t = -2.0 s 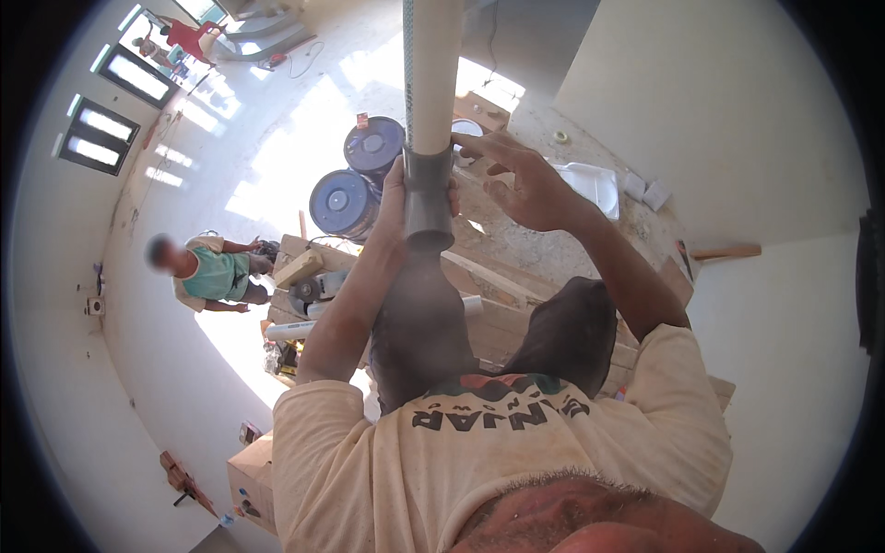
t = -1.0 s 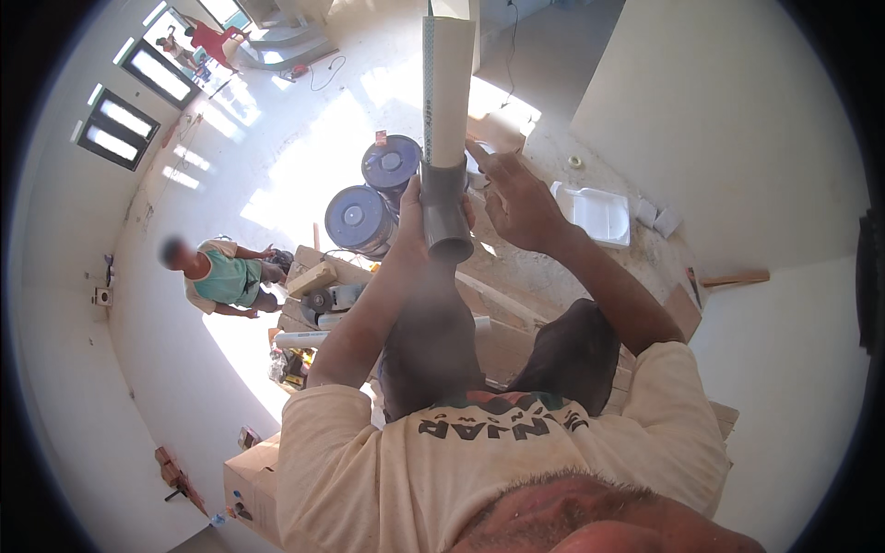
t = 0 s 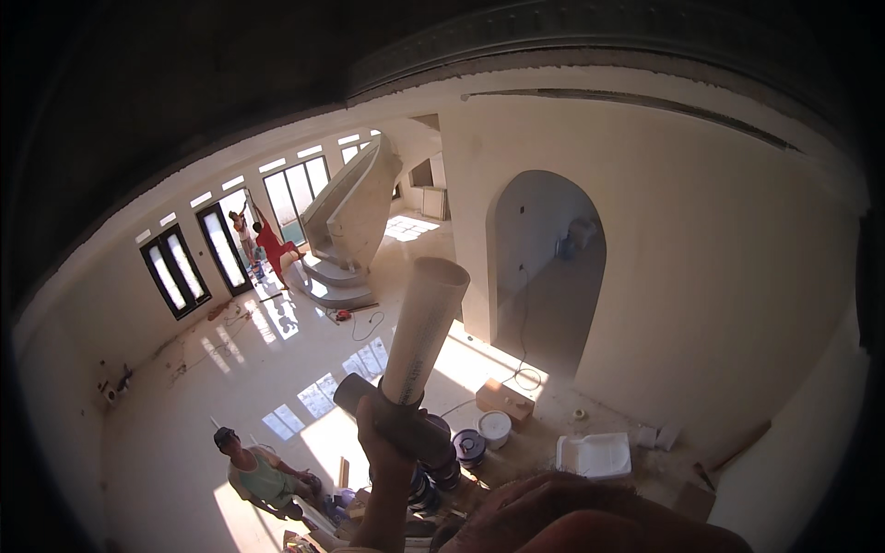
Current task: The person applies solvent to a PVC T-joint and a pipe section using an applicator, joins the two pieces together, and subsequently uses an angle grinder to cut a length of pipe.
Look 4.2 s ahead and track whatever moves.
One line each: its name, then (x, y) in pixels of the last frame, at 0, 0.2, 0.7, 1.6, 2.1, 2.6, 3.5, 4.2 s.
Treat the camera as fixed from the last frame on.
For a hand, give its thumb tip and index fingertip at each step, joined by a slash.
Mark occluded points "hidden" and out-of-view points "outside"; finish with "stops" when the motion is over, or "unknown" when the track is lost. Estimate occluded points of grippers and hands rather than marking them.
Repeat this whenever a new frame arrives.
grey PVC T-joint with white pipe section: (401, 398) (349, 363) (289, 43) outside outside hidden outside outside
left hand: (360, 399)/(388, 383) (284, 378)/(317, 350) (241, 62)/(204, 78) unknown
right hand: (552, 517)/(562, 504) (544, 517)/(550, 505) (557, 533)/(556, 520) (512, 482)/(511, 453) (534, 428)/(533, 397) (547, 410)/(548, 376) unknown

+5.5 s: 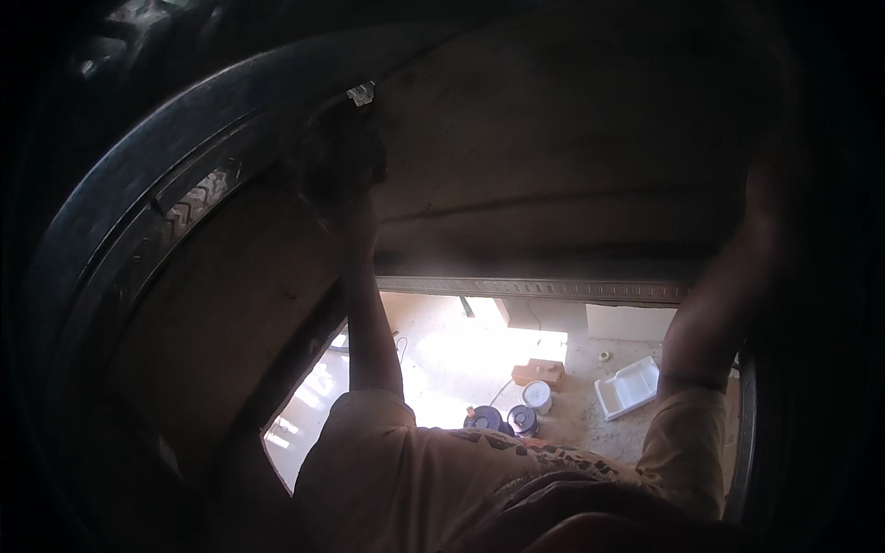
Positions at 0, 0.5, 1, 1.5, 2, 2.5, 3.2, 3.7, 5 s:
grey PVC T-joint with white pipe section: (342, 149) (338, 145) (340, 148) (337, 160) (322, 175) (333, 332) (442, 439) (500, 445) hidden
left hand: (362, 174)/(317, 161) (364, 171)/(314, 160) (360, 174)/(312, 166) (337, 186)/(293, 175) (313, 209)/(279, 206) (295, 349)/(254, 326) (426, 467)/(402, 445) (490, 462)/(477, 455) outside

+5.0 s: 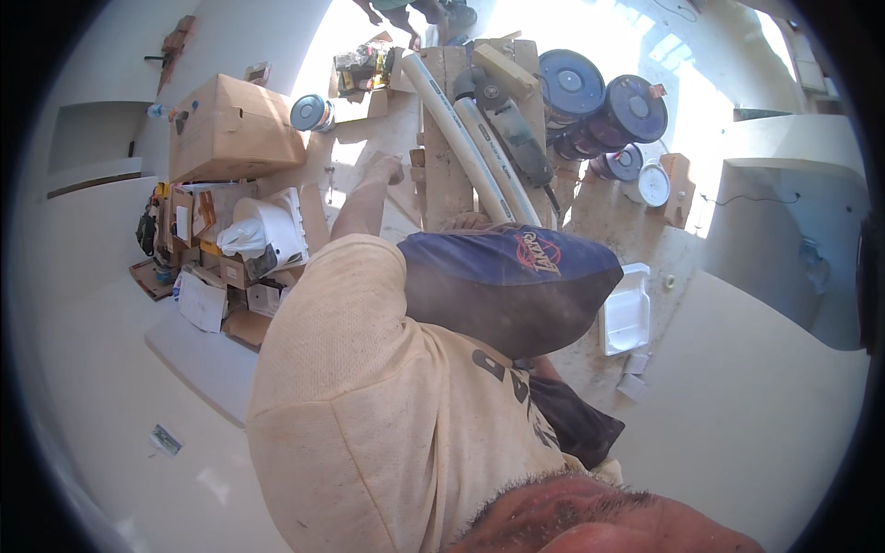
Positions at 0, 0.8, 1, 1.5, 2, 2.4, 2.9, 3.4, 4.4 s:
angle grinder: (514, 131) (514, 131) (514, 131) (502, 121) (513, 122) (514, 122) (542, 112) (546, 109) (536, 92)
long white PVC pipe: hidden hidden hidden (396, 83) (396, 83) (396, 83) (396, 83) (347, 70) (291, 19)
left hand: (395, 167)/(397, 155) (402, 188)/(400, 178) (406, 201)/(404, 199) (399, 213)/(397, 209) (405, 213)/(399, 205) (397, 211)/(391, 207) (374, 199)/(360, 199) (351, 161)/(319, 161) (311, 102)/(305, 122)
right hand: (518, 365)/(523, 349) (612, 226)/(613, 229) (577, 178)/(582, 171) (521, 154)/(542, 133) (516, 157)/(539, 136) (522, 156)/(543, 137) (543, 145)/(567, 121) (545, 144)/(561, 120) (531, 130)/(545, 96)

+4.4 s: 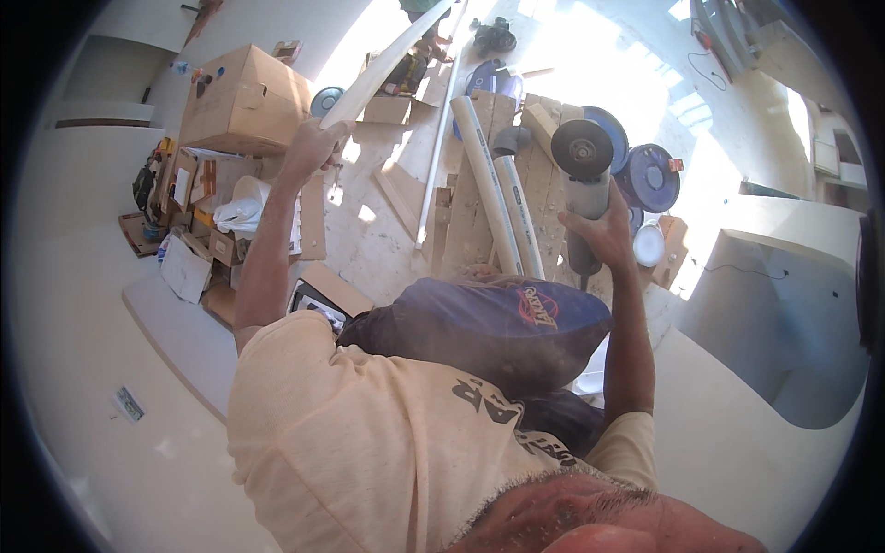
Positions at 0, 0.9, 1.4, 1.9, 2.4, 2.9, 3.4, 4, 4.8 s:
angle grinder: (586, 194) (549, 155) (537, 161) (537, 150) (551, 141) (547, 143) (532, 147) (459, 156) (438, 166)
long white PVC pipe: (384, 62) (390, 95) (418, 115) (388, 126) (388, 126) (388, 126) (367, 104) (382, 111) (388, 115)
left hand: (352, 125)/(340, 142) (382, 207)/(378, 212) (410, 219)/(396, 213) (460, 228)/(452, 193) (544, 237)/(530, 209) (538, 246)/(528, 221) (354, 186)/(322, 167) (365, 210)/(340, 191) (377, 221)/(352, 201)
right hand: (564, 214)/(583, 180) (533, 184)/(541, 145) (518, 185)/(528, 146) (519, 171)/(527, 142) (530, 154)/(535, 133) (532, 156)/(540, 140) (515, 168)/(526, 141) (466, 188)/(474, 142) (456, 196)/(455, 150)

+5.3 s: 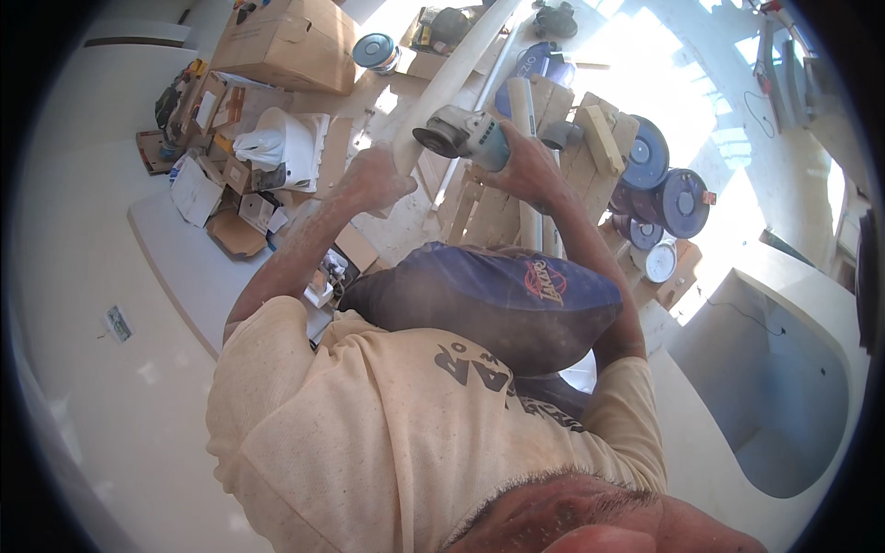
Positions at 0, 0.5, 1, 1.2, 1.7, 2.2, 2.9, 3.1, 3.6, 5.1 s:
long white PVC pipe: (451, 77) (456, 74) (465, 75) (471, 74) stops
left hand: (410, 185)/(391, 161) (413, 190)/(390, 167) (420, 190)/(400, 178) (424, 194)/(406, 181) (429, 206)/(419, 193) (419, 199)/(393, 180) (427, 190)/(401, 181) (427, 192)/(407, 187) (432, 199)/(407, 187) (441, 200)/(417, 192)

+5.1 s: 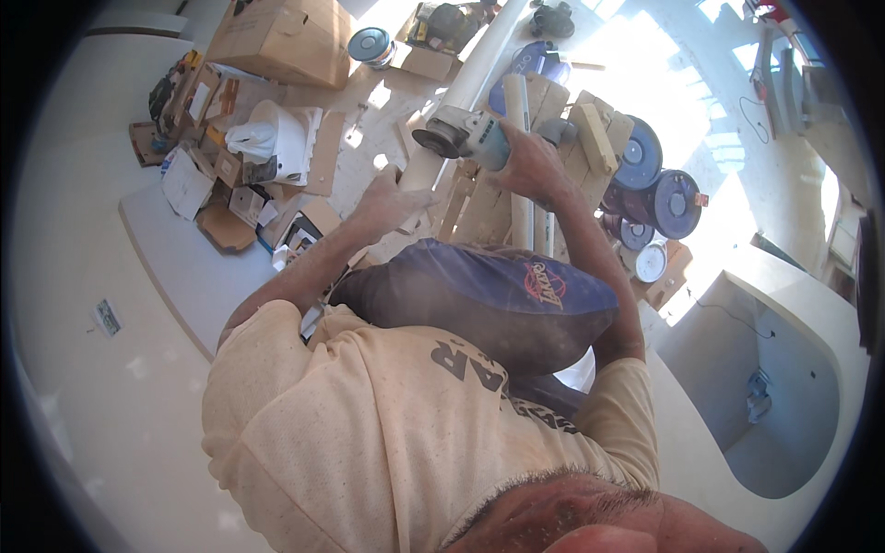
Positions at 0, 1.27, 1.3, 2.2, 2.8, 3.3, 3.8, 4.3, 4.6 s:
angle grinder: (481, 141) (488, 142) (488, 142) (494, 144) (487, 143) (486, 147) (535, 150) (613, 195) (638, 221)
long white PVC pipe: (473, 72) (474, 73) (474, 73) (468, 72) (470, 72) (475, 72) (478, 52) stops
short white PVC pipe piece: hidden hidden hidden hidden hidden hidden (422, 159) (521, 186) (572, 218)
left hand: (434, 194)/(410, 186) (438, 198)/(402, 179) (437, 198)/(401, 179) (425, 189)/(388, 165) (424, 193)/(390, 167) (421, 196)/(390, 168) (439, 181)/(413, 158) (525, 221)/(524, 191) (568, 253)/(582, 221)
right hand: (493, 179)/(499, 128) (501, 179)/(506, 130) (500, 179)/(506, 131) (503, 181)/(511, 134) (493, 184)/(505, 135) (496, 187)/(505, 139) (527, 186)/(549, 148) (593, 206)/(613, 186) (628, 219)/(628, 204)

